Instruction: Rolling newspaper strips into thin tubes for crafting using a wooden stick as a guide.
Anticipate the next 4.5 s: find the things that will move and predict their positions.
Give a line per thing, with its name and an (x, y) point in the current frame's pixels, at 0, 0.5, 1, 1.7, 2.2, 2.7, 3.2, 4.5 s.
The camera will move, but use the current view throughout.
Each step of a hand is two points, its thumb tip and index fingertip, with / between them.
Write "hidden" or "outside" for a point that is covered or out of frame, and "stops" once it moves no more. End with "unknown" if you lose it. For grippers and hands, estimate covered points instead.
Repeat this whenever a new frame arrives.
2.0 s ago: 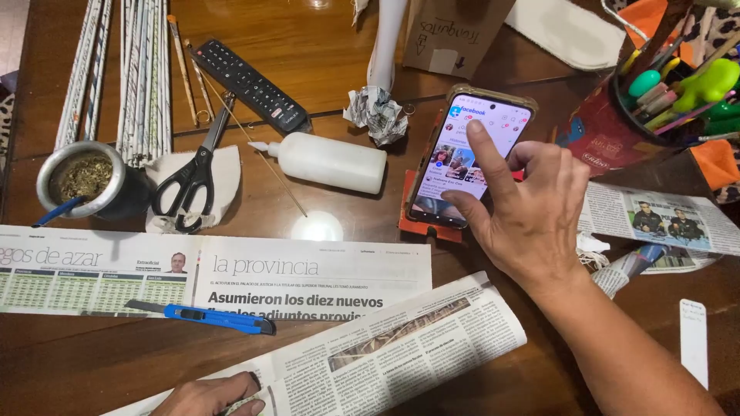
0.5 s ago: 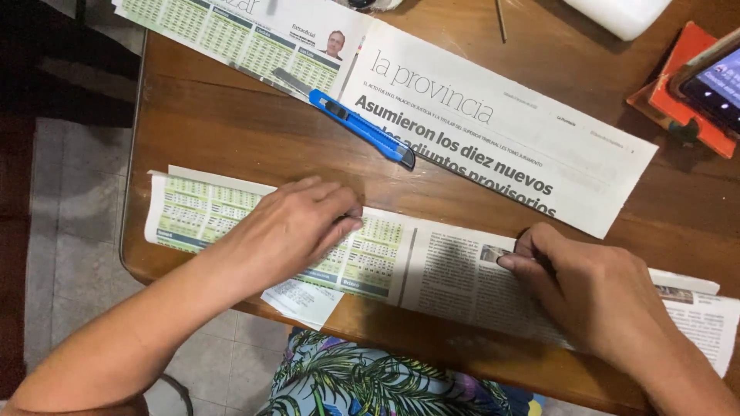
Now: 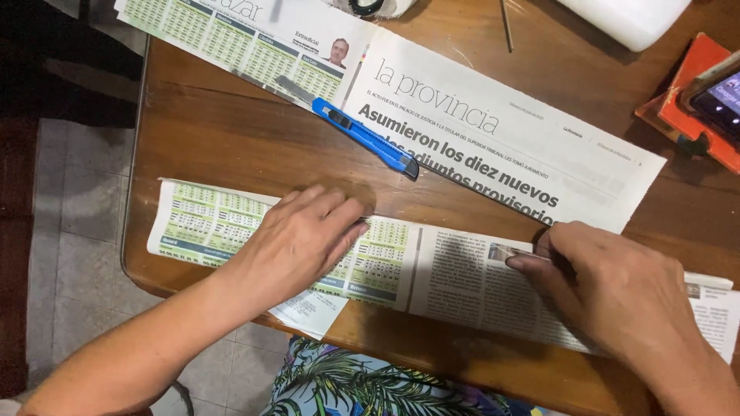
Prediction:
folded newspaper strip with green tables and text columns: (428, 272) (428, 276) (418, 275) (419, 274) (418, 274) (419, 273) (430, 274) (442, 281)
left hand: (361, 227)/(358, 221) (363, 227)/(361, 212) (353, 223)/(356, 207) (359, 225)/(347, 208) (356, 221)/(344, 208) (346, 215)/(348, 205) (350, 231)/(363, 216) (428, 314)/(416, 235)
right hand: (523, 266)/(553, 267) (525, 269)/(554, 276) (527, 269)/(552, 270) (524, 271)/(553, 278) (521, 269)/(548, 279) (537, 284)/(500, 241) (516, 275)/(500, 258) (528, 312)/(545, 266)

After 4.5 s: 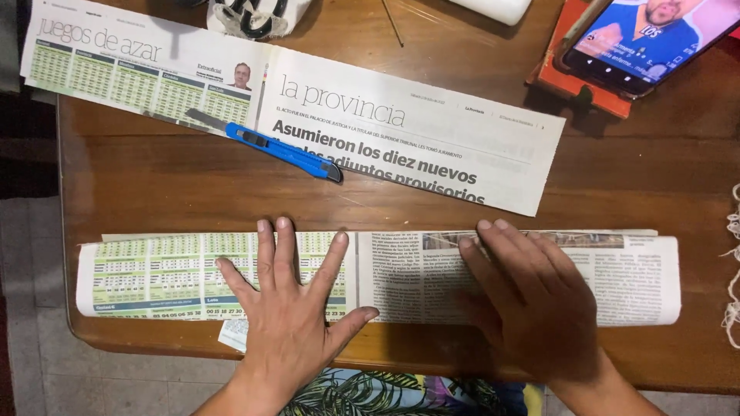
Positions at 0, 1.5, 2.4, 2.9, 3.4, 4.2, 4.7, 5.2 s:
folded newspaper strip with green tables and text columns: (376, 277) (357, 276) (346, 279) (350, 293) (345, 291) (354, 282) (345, 283) (347, 284)
left hand: (376, 313)/(344, 237) (372, 312)/(335, 235) (367, 320)/(380, 282) (372, 322)/(384, 280) (367, 325)/(370, 272) (183, 330)/(141, 272) (309, 347)/(305, 337) (340, 329)/(330, 328)
right hand: (460, 290)/(466, 242) (620, 275)/(640, 252) (613, 282)/(633, 239) (593, 318)/(619, 261) (380, 327)/(399, 258) (524, 318)/(566, 245) (391, 328)/(397, 301) (366, 336)/(368, 333)

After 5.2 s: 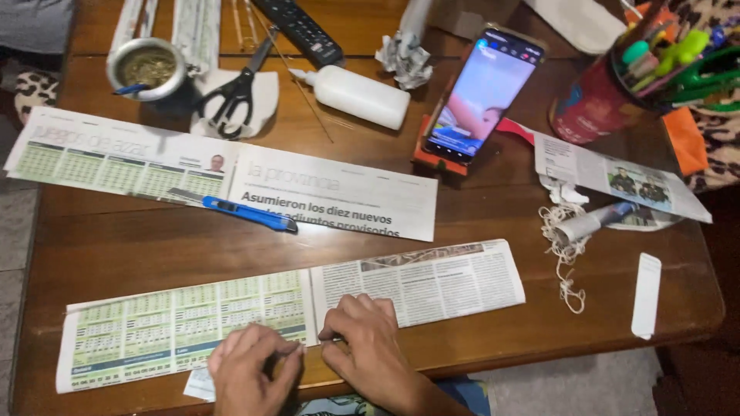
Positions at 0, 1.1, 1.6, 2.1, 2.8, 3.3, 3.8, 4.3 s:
folded newspaper strip with green tables and text columns: (306, 310) (306, 308) (309, 311) (317, 302) (332, 286) stops
smartphone on an orange stand: (478, 99) (478, 99) (478, 99) (478, 99) (478, 99) (486, 107) (484, 107) (478, 115)
right hand: (327, 346)/(328, 342) (508, 308)/(506, 307) (522, 307)/(520, 308) (539, 293)/(525, 285) (562, 63)/(565, 26) (535, 77)/(535, 58) (543, 73)/(536, 57) (509, 138)/(493, 124)

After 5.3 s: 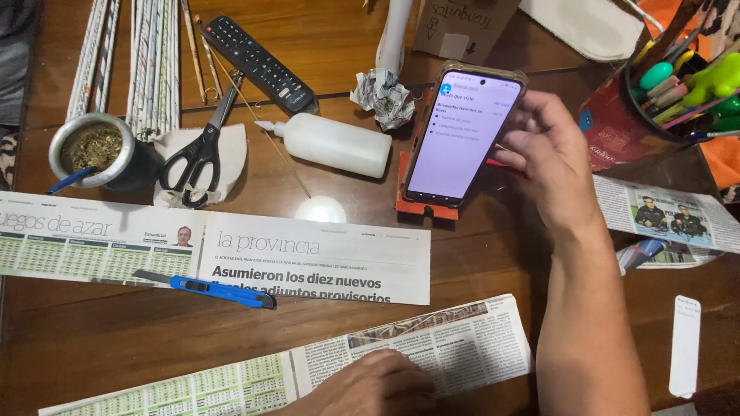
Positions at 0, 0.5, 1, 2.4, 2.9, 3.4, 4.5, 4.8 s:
folded newspaper strip with green tables and text columns: (301, 376) (298, 376) (299, 377) (304, 375) (287, 388) (284, 402) (303, 372) (306, 371)
blue utility knife: (216, 290) (216, 290) (216, 290) (216, 290) (216, 290) (208, 292) (614, 173) (546, 176)
left hand: (426, 413)/(435, 395) outside/(433, 400) (425, 415)/(436, 392) (420, 405)/(431, 385) (405, 400)/(415, 395) (410, 404)/(425, 354) (415, 399)/(431, 362) (424, 396)/(432, 360)
right hand: (516, 139)/(508, 97) (490, 133)/(523, 59) (471, 119)/(524, 64) unknown

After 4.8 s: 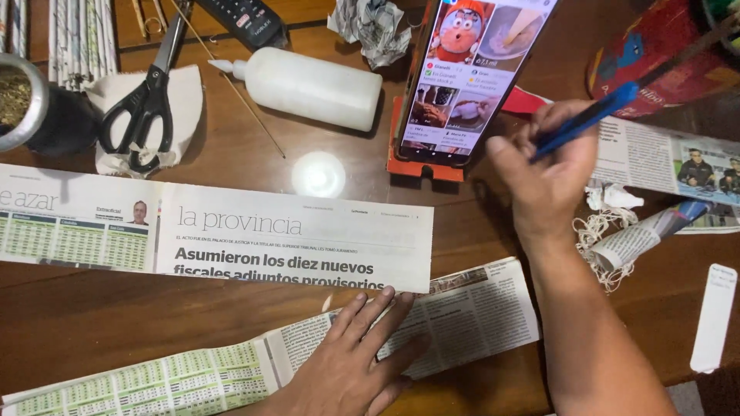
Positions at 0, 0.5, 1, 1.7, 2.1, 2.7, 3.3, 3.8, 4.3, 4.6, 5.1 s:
folded newspaper strip with green tables and text columns: (277, 361) (279, 362) (278, 360) (279, 359) (280, 359) (278, 360) (279, 363) (277, 364) (256, 379) stops
blue utility knife: (569, 129) (542, 124) (535, 133) (530, 137) (537, 132) (532, 134) (528, 135) (555, 126) (488, 120) (440, 98) (429, 101)
smartphone on an orange stand: (465, 79) (465, 84) (468, 77) (469, 74) (469, 74) (469, 76) (467, 77) (463, 82) (411, 61) (342, 35) (285, 36)
left hand: (410, 384)/(421, 346) (410, 383)/(422, 341) (411, 383)/(422, 344) (412, 382)/(421, 344) (414, 381)/(419, 346) (411, 381)/(421, 345) (410, 383)/(421, 344) (408, 388)/(418, 347) (404, 391)/(405, 361) (393, 399)/(398, 363) (381, 403)/(391, 365)
right hand: (504, 136)/(549, 124) (493, 125)/(511, 137) (477, 138)/(513, 141) (464, 144)/(514, 141) (496, 130)/(513, 139) (473, 141)/(514, 140) (460, 149)/(514, 137) (497, 129)/(524, 132) (439, 130)/(461, 140) (383, 115)/(402, 130) (346, 117)/(373, 132)

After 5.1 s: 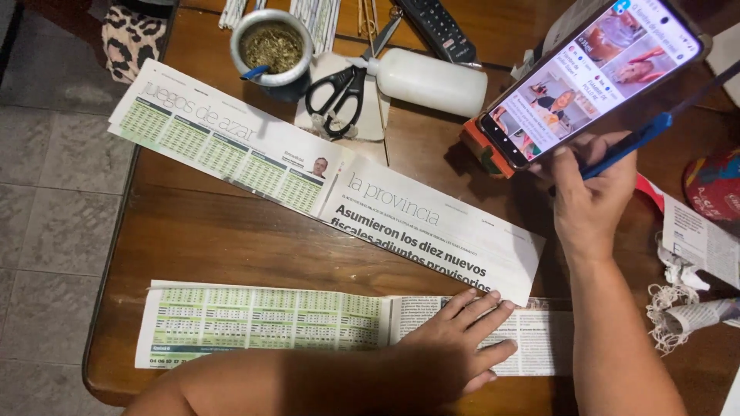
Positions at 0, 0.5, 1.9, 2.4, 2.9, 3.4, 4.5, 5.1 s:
folded newspaper strip with green tables and text columns: (376, 329) (382, 326) hidden (356, 316) (386, 323) (421, 334) (436, 334) (404, 327)
blue utility knife: (615, 154) outside hidden (431, 89) (661, 355) (652, 393) (625, 394) (591, 402)
smartphone on an orange stand: (584, 83) outside outside outside hidden hidden hidden hidden
left hand: (492, 377)/(511, 347) (499, 354)/(509, 331) unknown
right hand: (563, 146)/(588, 163) outside outside (426, 85)/(432, 111) (653, 369)/(672, 345) (649, 404)/(659, 388) (628, 399)/(628, 387) (601, 412)/(596, 399)

